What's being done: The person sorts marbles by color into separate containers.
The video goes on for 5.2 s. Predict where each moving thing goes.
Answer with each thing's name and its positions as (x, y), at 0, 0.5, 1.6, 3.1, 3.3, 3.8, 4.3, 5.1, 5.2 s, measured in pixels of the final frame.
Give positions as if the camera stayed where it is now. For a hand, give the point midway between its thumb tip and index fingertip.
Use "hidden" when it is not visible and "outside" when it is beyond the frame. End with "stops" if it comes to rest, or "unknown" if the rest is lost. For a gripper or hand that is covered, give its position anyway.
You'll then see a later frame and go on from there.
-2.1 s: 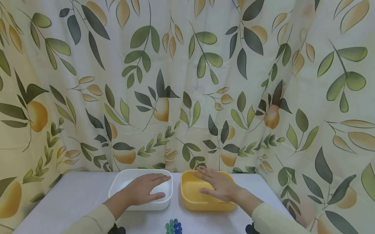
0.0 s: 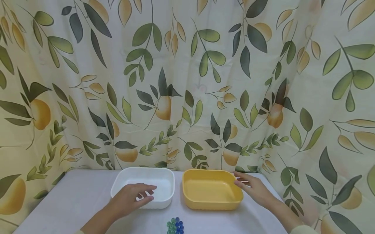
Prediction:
left hand: (162, 193) (160, 197) (163, 206) (171, 216) (172, 216) (174, 217) (177, 221) stops
right hand: (240, 176) (245, 180) (245, 190) (247, 193) stops

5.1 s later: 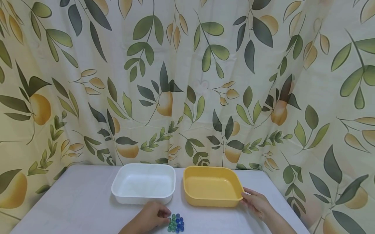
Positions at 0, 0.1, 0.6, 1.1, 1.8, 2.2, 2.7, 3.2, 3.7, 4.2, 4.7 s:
green glass marble: (170, 220) (170, 220) (170, 219) (170, 218) (169, 217) (170, 216) (174, 210) (179, 208) (183, 202) (186, 191) (190, 185)
left hand: (178, 219) (178, 219) (179, 220) (178, 221) (178, 218) (177, 216) (180, 210) (185, 208) (189, 201) (192, 192) (195, 186)

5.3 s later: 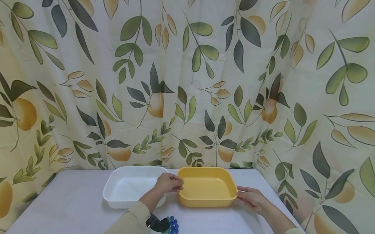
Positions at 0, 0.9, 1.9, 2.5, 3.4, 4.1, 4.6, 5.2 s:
green glass marble: (183, 182) (184, 175) (200, 178) stops
left hand: (189, 182) (189, 176) (188, 179) (179, 192) (168, 223) (169, 228) (170, 231) (170, 233)

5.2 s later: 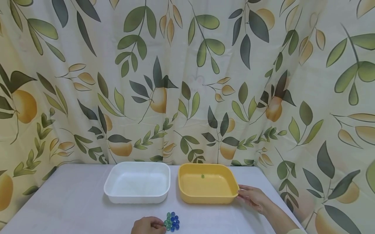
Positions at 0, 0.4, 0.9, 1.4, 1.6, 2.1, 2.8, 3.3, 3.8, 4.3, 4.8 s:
green glass marble: (165, 227) (165, 227) (163, 225) (163, 221) (165, 219) (173, 209) (183, 191) (186, 183) (186, 178) (185, 176) (194, 176)
left hand: (171, 228) (171, 228) (170, 226) (169, 223) (171, 219) (180, 210) (189, 191) (191, 182) (191, 178) (191, 177) (190, 176)

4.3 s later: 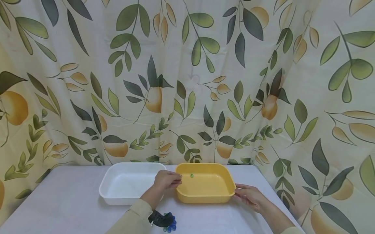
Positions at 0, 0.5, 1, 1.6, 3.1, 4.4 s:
left hand: (187, 177) (186, 175) (187, 176) (184, 179) (167, 217) (169, 222)

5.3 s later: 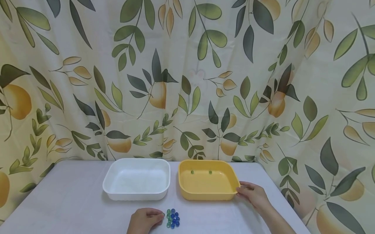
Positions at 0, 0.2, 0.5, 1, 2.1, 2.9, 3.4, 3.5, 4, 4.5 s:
green glass marble: (163, 215) (164, 215) (163, 213) (170, 207) (182, 177) (185, 174) (187, 171) (195, 177) stops
left hand: (170, 214) (170, 214) (169, 213) (176, 206) (189, 177) (190, 175) (192, 173) (192, 172) (189, 175) (172, 196)

